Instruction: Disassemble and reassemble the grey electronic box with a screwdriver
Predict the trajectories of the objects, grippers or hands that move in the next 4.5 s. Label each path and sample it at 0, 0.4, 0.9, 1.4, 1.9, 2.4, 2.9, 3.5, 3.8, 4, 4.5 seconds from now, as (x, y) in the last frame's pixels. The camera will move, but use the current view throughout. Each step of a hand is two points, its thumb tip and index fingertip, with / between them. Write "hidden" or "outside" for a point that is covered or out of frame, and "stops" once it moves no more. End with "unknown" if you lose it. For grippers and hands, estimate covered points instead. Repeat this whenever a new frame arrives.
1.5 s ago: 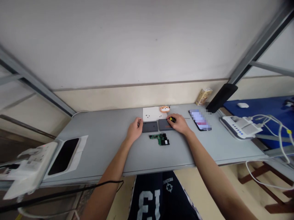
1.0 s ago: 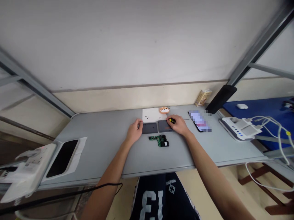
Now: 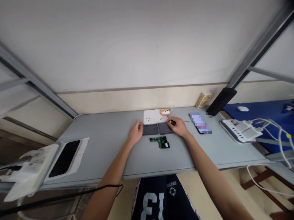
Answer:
black and yellow screwdriver: (173, 123) (173, 123) (173, 122) (173, 122) (173, 122) (173, 122) (174, 123) (171, 141) (169, 145) (169, 148) (159, 127)
green circuit board: (161, 142) (161, 142) (161, 142) (161, 142) (161, 142) (161, 142) (161, 142) (161, 142) (160, 143) (161, 145) (152, 128)
right hand: (168, 123)/(166, 122) (169, 122)/(166, 122) (169, 122)/(167, 122) (169, 122)/(167, 122) (169, 122)/(167, 122) (169, 122)/(167, 122) (169, 122)/(167, 122) (165, 140)/(163, 136) (163, 150)/(162, 140) (164, 151)/(163, 144) (155, 131)/(154, 128)

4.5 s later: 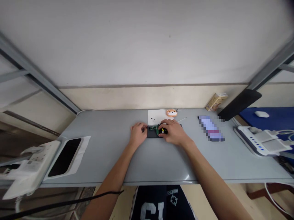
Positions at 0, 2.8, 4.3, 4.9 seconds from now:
black and yellow screwdriver: (165, 130) (171, 128) hidden (179, 115)
left hand: (144, 128)/(147, 127) (119, 135)/(118, 141) (160, 137)/(162, 124) (162, 137)/(165, 126)
right hand: (160, 135)/(159, 131) (165, 128)/(164, 123) unknown

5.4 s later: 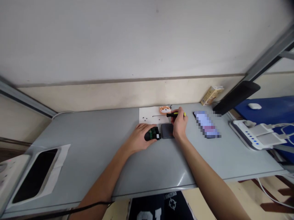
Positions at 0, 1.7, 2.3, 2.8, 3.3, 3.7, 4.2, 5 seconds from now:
black and yellow screwdriver: (172, 115) (176, 115) (176, 115) (173, 117) (173, 116) (171, 117) (169, 118) (167, 122)
right hand: (180, 108)/(172, 113) (185, 108)/(176, 113) (185, 108)/(176, 113) (181, 107)/(174, 114) (179, 108)/(173, 115) (178, 108)/(172, 115) (176, 107)/(170, 116) (167, 114)/(168, 121)

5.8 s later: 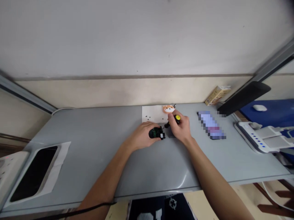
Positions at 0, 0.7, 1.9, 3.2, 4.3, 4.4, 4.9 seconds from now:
black and yellow screwdriver: (170, 123) (170, 114) (168, 116) (171, 118) hidden hidden (181, 115)
right hand: (168, 115)/(170, 122) (176, 104)/(163, 106) (176, 105)/(170, 111) (176, 106)/(171, 112) unknown

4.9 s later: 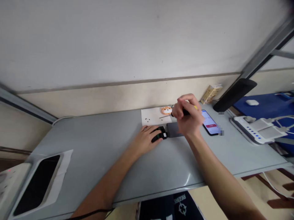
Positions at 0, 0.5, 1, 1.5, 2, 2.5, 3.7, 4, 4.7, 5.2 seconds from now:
black and yellow screwdriver: (176, 113) (173, 113) (165, 119) (164, 119) (163, 119) (161, 120) (152, 117) (156, 116) stops
left hand: (160, 139)/(161, 133) (155, 135)/(158, 131) (151, 128)/(151, 128) (149, 129)/(150, 129) (146, 130)/(150, 130) stops
right hand: (185, 102)/(181, 104) (173, 105)/(171, 105) (170, 106)/(169, 108) (167, 107)/(166, 109) (163, 109)/(161, 109) (161, 109)/(160, 109) (155, 105)/(152, 111) (161, 102)/(156, 108) (154, 106)/(159, 111) (154, 106)/(160, 110)

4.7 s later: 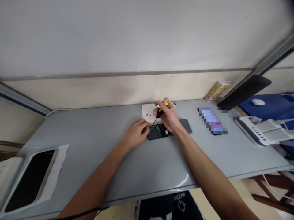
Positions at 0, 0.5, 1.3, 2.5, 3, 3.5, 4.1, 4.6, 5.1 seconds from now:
black and yellow screwdriver: (159, 113) (160, 113) (159, 110) (174, 112) (173, 115) (176, 114) stops
left hand: (148, 127)/(152, 128) (148, 127)/(152, 127) (149, 126)/(152, 128) (161, 137)/(163, 125) (162, 136)/(164, 129) stops
right hand: (159, 101)/(164, 107) (159, 102)/(164, 106) (164, 99)/(161, 102) (179, 99)/(175, 108) (171, 105)/(172, 111) (175, 106)/(178, 110) (178, 102)/(179, 108) (176, 103)/(179, 108) (179, 102)/(179, 108)

